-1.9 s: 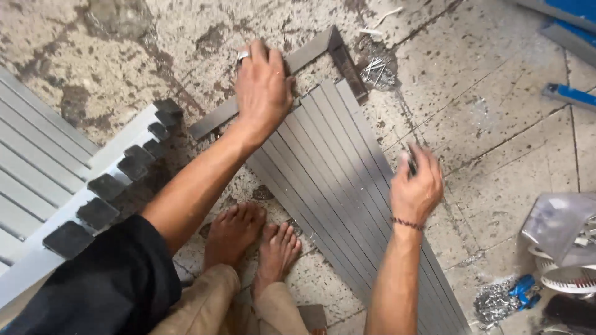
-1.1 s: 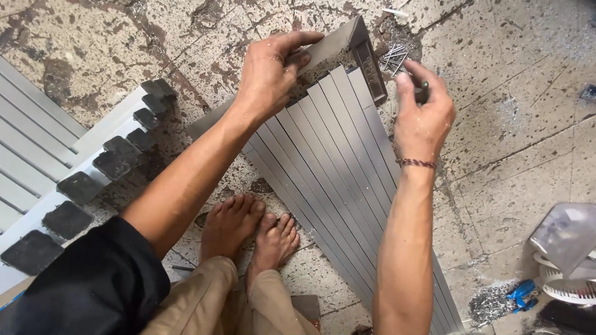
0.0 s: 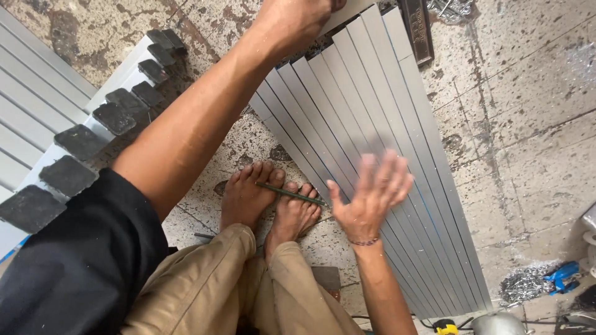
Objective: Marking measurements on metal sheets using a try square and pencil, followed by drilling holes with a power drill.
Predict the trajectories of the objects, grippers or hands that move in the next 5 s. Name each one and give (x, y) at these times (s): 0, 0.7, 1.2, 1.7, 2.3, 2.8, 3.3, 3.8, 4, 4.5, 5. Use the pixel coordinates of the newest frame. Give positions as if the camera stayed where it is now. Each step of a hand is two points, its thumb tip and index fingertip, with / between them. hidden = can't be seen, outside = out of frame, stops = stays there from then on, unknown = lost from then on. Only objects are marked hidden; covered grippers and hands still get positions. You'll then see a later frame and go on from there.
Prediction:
metal try square: (352, 11) (349, 17) (350, 16) (348, 19) (347, 20) (350, 16) (349, 16) (354, 11) (353, 10) (359, 5) (336, 17)
row of silver aluminium strips: (382, 158) (382, 162) (386, 161) (386, 164) (389, 166) (388, 167) (384, 167) (382, 168) (382, 165) (366, 169) (366, 169)
left hand: (300, 2)/(313, 9) (326, 14)/(315, 19) (327, 15)/(321, 20) (324, 17)/(316, 22) (320, 16)/(317, 22) (327, 18)/(312, 15) (329, 17)/(313, 16) (329, 19)/outside (330, 19)/outside (339, 11)/outside (312, 23)/outside
right hand: (327, 183)/(359, 161) (297, 175)/(325, 144) (295, 180)/(331, 144) (315, 176)/(359, 146) (316, 173)/(350, 139) (318, 157)/(348, 121) (339, 156)/(386, 126) (367, 137)/(417, 109) (362, 126)/(410, 95) (449, 28)/(454, 12) (417, 1)/outside

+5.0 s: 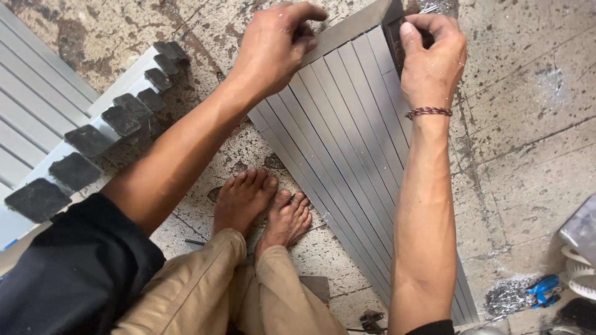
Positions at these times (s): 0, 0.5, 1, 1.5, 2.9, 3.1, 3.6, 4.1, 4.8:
metal try square: (335, 37) (321, 40) (322, 42) (315, 46) (313, 59) (322, 56) (323, 62) (335, 50) (331, 52)
row of silver aluminium strips: (365, 172) (365, 172) (365, 172) (365, 172) (365, 172) (365, 172) (365, 172) (365, 172) (373, 187)
left hand: (314, 41)/(324, 18) (248, 71)/(262, 59) (245, 126)/(246, 66) (247, 121)/(232, 81) (247, 130)/(248, 88) (249, 130)/(253, 84) (250, 131)/(251, 91) (325, 54)/(341, 38) (316, 56)/(334, 39)
right hand: (408, 26)/(408, 20) (401, 24)/(402, 17) (397, 29)/(396, 21) (387, 31)/(393, 21) (389, 37)/(392, 28) (399, 37)/(404, 28) (398, 52)/(401, 37) (399, 54)/(402, 38) (306, 134)/(375, 111)

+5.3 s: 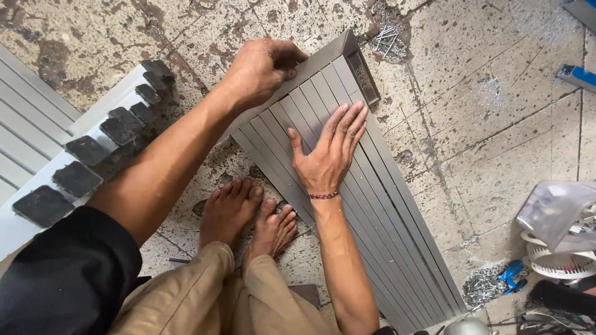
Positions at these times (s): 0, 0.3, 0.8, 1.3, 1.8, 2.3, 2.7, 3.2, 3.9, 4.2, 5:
row of silver aluminium strips: (354, 191) (349, 187) (342, 184) (346, 183) (347, 180) (350, 180) (348, 179) stops
left hand: (292, 73)/(307, 60) (288, 75)/(305, 61) (284, 73)/(304, 59) (288, 66)/(305, 57) (286, 63)/(307, 57) (290, 67)/(306, 58) (288, 71)/(305, 60) (290, 73)/(306, 60) (292, 76)/(306, 59) (293, 76)/(306, 61) (294, 74)/(323, 51)
right hand: (289, 129)/(345, 104) (265, 131)/(313, 101) (238, 131)/(291, 103) (236, 163)/(279, 136) (254, 174)/(255, 147) (263, 178)/(256, 153) (256, 173)/(256, 144) (245, 161)/(259, 127) (252, 179)/(259, 148) (261, 173)/(286, 141) (373, 74)/(373, 66)

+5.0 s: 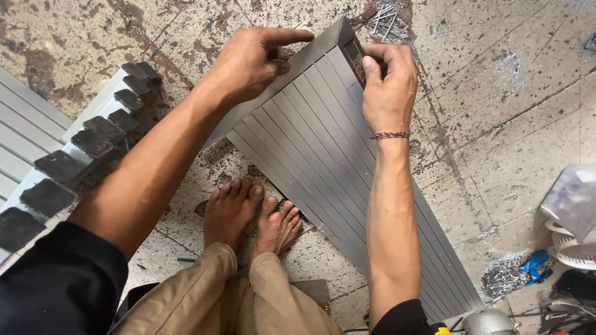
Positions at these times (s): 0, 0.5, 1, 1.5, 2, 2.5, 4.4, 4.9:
left hand: (280, 66)/(311, 38) (271, 70)/(308, 35) (266, 71)/(311, 36) (265, 73)/(311, 38) stops
right hand: (369, 60)/(368, 51) (364, 59)/(361, 50) (363, 60)/(361, 52) (361, 64)/(365, 49) (235, 182)/(236, 155) (248, 165)/(241, 143) (274, 186)/(282, 151) (293, 225)/(294, 200)

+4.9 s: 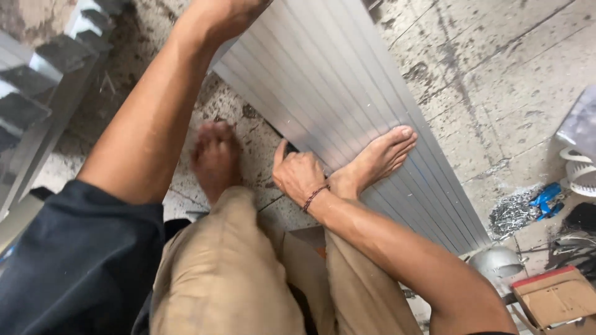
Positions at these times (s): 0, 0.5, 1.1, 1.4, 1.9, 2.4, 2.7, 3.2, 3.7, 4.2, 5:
metal try square: hidden (227, 52) outside outside (216, 39) outside outside outside outside outside outside
dark green pencil: (287, 142) (271, 155) hidden hidden hidden hidden (492, 137) (461, 71) outside outside outside
right hand: (287, 168)/(286, 142) (282, 164)/(289, 155) (374, 199)/(426, 170) (369, 200)/(420, 169) (455, 122)/(455, 128) (398, 182)/(419, 165) (474, 136)/(484, 131) (448, 75)/(452, 57) outside outside outside

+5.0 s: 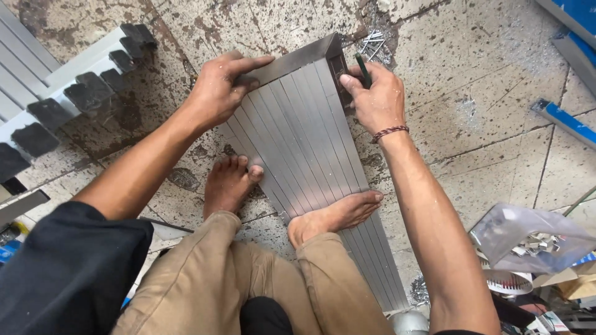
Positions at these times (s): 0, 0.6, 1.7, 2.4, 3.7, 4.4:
metal try square: (287, 64) (294, 113) (297, 119) (292, 119) stops
dark green pencil: (364, 72) (374, 115) (365, 95) (358, 89) stops
left hand: (254, 80)/(269, 57) (229, 146)/(224, 141) stops
right hand: (343, 76)/(349, 71) (357, 118)/(363, 114) (349, 95)/(355, 103) (347, 89)/(364, 107) (345, 92)/(351, 103) (345, 94)/(352, 100)

